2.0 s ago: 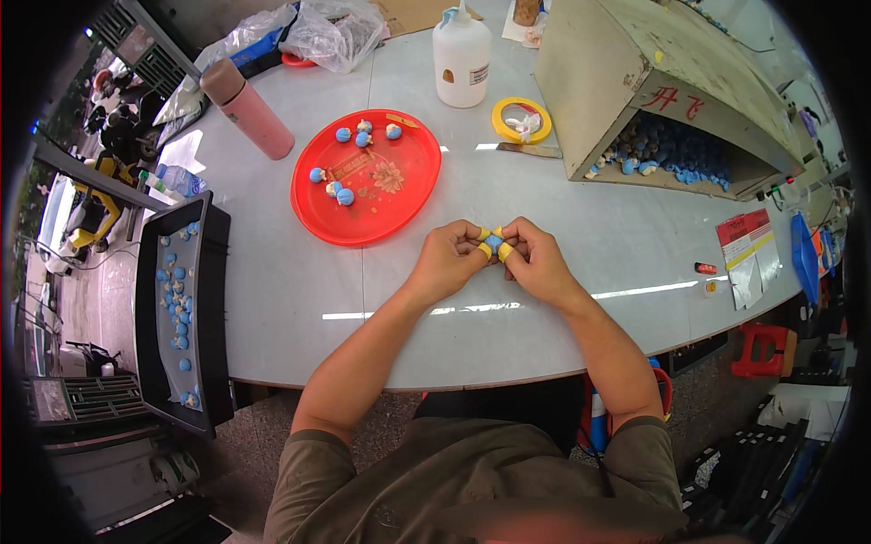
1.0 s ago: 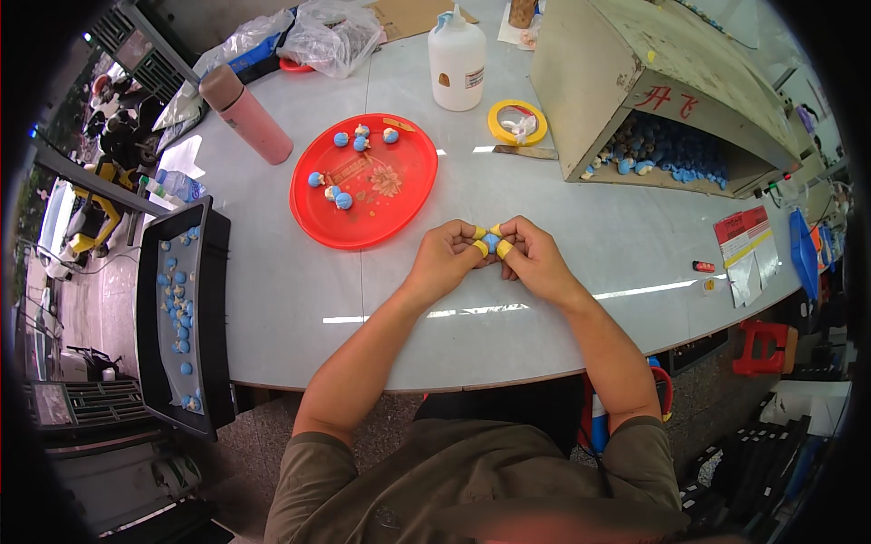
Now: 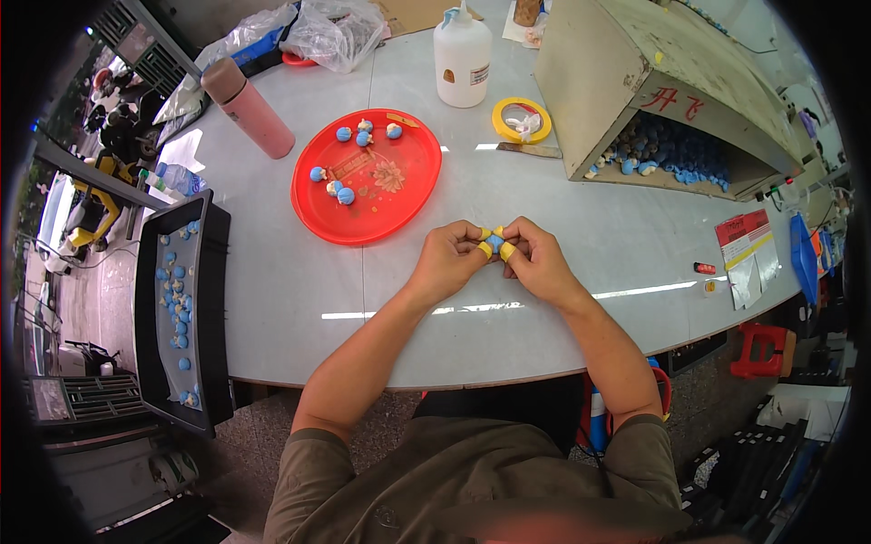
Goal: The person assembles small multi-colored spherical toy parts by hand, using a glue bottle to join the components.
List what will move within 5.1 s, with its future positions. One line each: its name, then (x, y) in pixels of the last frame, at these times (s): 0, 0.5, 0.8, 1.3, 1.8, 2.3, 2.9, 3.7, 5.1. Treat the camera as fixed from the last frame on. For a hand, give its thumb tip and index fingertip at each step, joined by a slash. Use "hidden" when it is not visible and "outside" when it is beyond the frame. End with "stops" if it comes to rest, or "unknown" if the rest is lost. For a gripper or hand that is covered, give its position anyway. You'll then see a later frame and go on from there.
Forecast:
blue and white toy ball: (494, 243) (496, 243) (495, 242) (494, 241) (495, 241) (495, 241) (494, 240) (492, 239) (430, 186)
left hand: (488, 245)/(489, 240) (489, 244)/(490, 239) (486, 246)/(488, 239) (487, 245)/(489, 237) (486, 245)/(488, 236) (488, 243)/(489, 236) (488, 243)/(489, 235) (480, 230)/(485, 221) (422, 191)/(435, 182)
right hand: (505, 246)/(505, 241) (505, 246)/(505, 241) (506, 248)/(501, 240) (505, 246)/(503, 239) (508, 248)/(502, 240) (507, 248)/(502, 239) (504, 246)/(502, 237) (501, 243)/(497, 236) (501, 251)/(528, 222)

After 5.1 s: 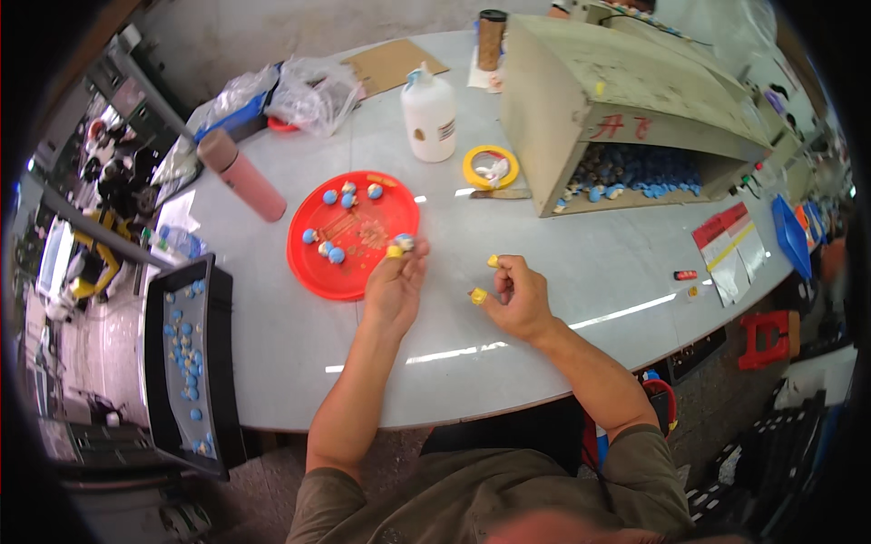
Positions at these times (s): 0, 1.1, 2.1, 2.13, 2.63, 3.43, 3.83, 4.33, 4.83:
blue and white toy ball: (404, 243) (340, 214) stops
blue and white toy ball: hidden (522, 271) (457, 290) (456, 288) (471, 295) stops
small translucent glue bottle: (691, 292) (691, 292) (675, 283) (667, 278) (520, 284) (507, 301) (509, 304) stops
left hand: (398, 248)/(409, 239) (475, 294)/(476, 275) (453, 293)/(463, 284) (456, 293)/(466, 284) (466, 294)/(476, 287) (470, 297)/(481, 290) stops
right hand: (476, 294)/(497, 264) (524, 275)/(526, 251) (663, 274)/(675, 275) (656, 274)/(668, 273) (510, 289)/(511, 268) (498, 302)/(502, 288) (498, 307)/(503, 292) (499, 307)/(504, 294) (497, 313)/(504, 300)

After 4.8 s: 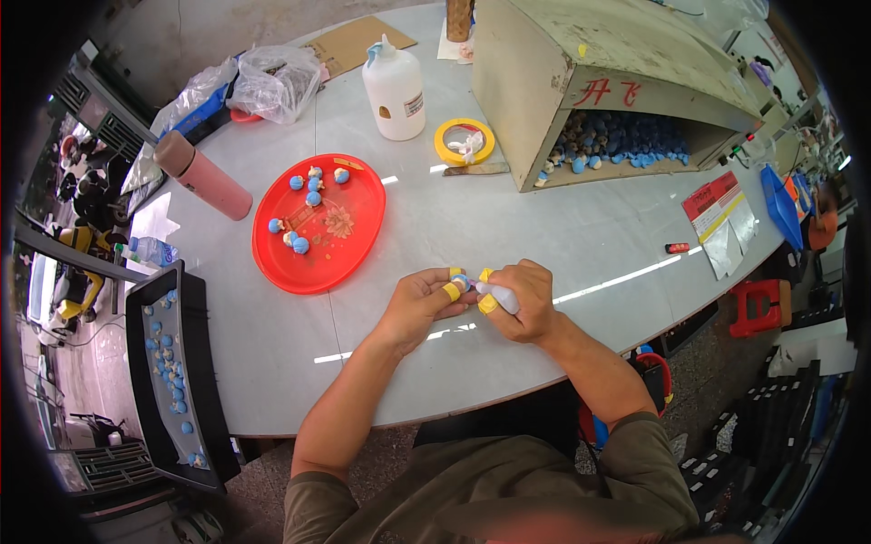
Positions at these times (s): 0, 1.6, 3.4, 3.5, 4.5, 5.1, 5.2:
blue and white toy ball: (460, 283) (462, 284) (453, 263) (453, 262) (464, 265) stops
small translucent glue bottle: (499, 296) (530, 273) (682, 269) stops
left hand: (461, 281)/(467, 275) (459, 283)/(467, 276) (455, 268)/(452, 259) (456, 267)/(452, 257) (453, 266)/(457, 257) stops
right hand: (485, 297)/(493, 283) (517, 274)/(523, 257) (477, 259)/(468, 251) (474, 261)/(466, 252) (480, 269)/(473, 252) stops

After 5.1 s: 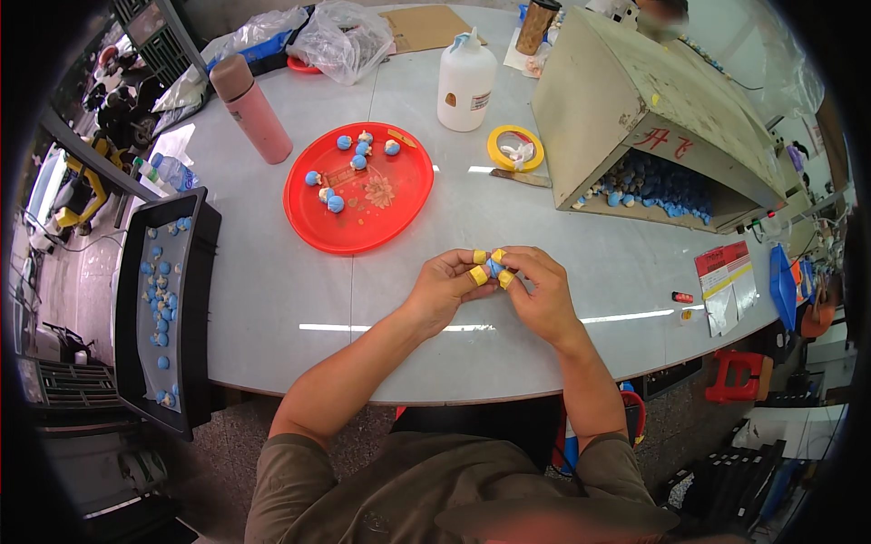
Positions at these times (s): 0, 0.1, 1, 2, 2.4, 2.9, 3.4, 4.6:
left hand: (486, 267)/(489, 257) (486, 266)/(488, 256) (488, 261)/(494, 267) (496, 268)/(496, 271) (497, 269)/(498, 272) (487, 260)/(486, 263) (478, 257)/(479, 250) (482, 276)/(484, 269)
right hand: (512, 274)/(505, 257) (512, 274)/(506, 258) (498, 260)/(502, 271) (508, 263)/(510, 279) (510, 264)/(511, 280) (506, 254)/(504, 272) (501, 258)/(495, 251) (500, 278)/(497, 272)

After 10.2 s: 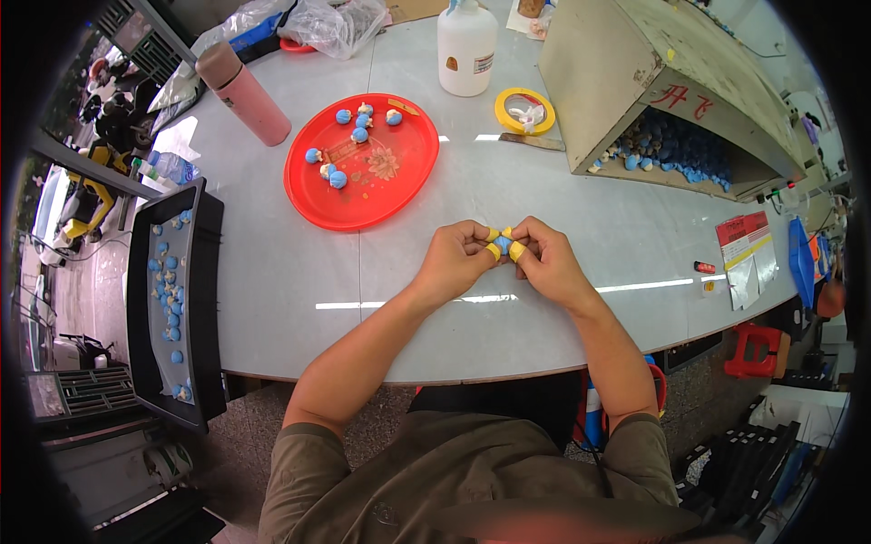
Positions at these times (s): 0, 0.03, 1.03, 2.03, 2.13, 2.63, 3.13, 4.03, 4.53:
blue and white toy ball: (502, 245) (502, 245) (502, 244) (496, 229) (483, 219) (340, 177) stops
blue toy shell piece: (504, 243) (503, 243) (503, 242) (495, 231) (479, 223) (356, 174) stops
blue and white toy part: hidden hidden hidden hidden hidden hidden (627, 163) (513, 259) (493, 247)
left hand: (497, 247)/(499, 242) (497, 247)/(499, 241) (498, 246)/(499, 239) (482, 224)/(491, 220) (473, 217)/(486, 215) (398, 172)/(417, 158) (458, 204)/(479, 203) (520, 269)/(524, 245) (494, 244)/(498, 239)
right hand: (514, 246)/(512, 243) (514, 246)/(512, 243) (513, 246)/(512, 242) (516, 236)/(505, 222) (517, 235)/(506, 216) (525, 229)/(517, 213) (625, 168)/(641, 158) (523, 255)/(523, 217) (699, 292)/(721, 302)

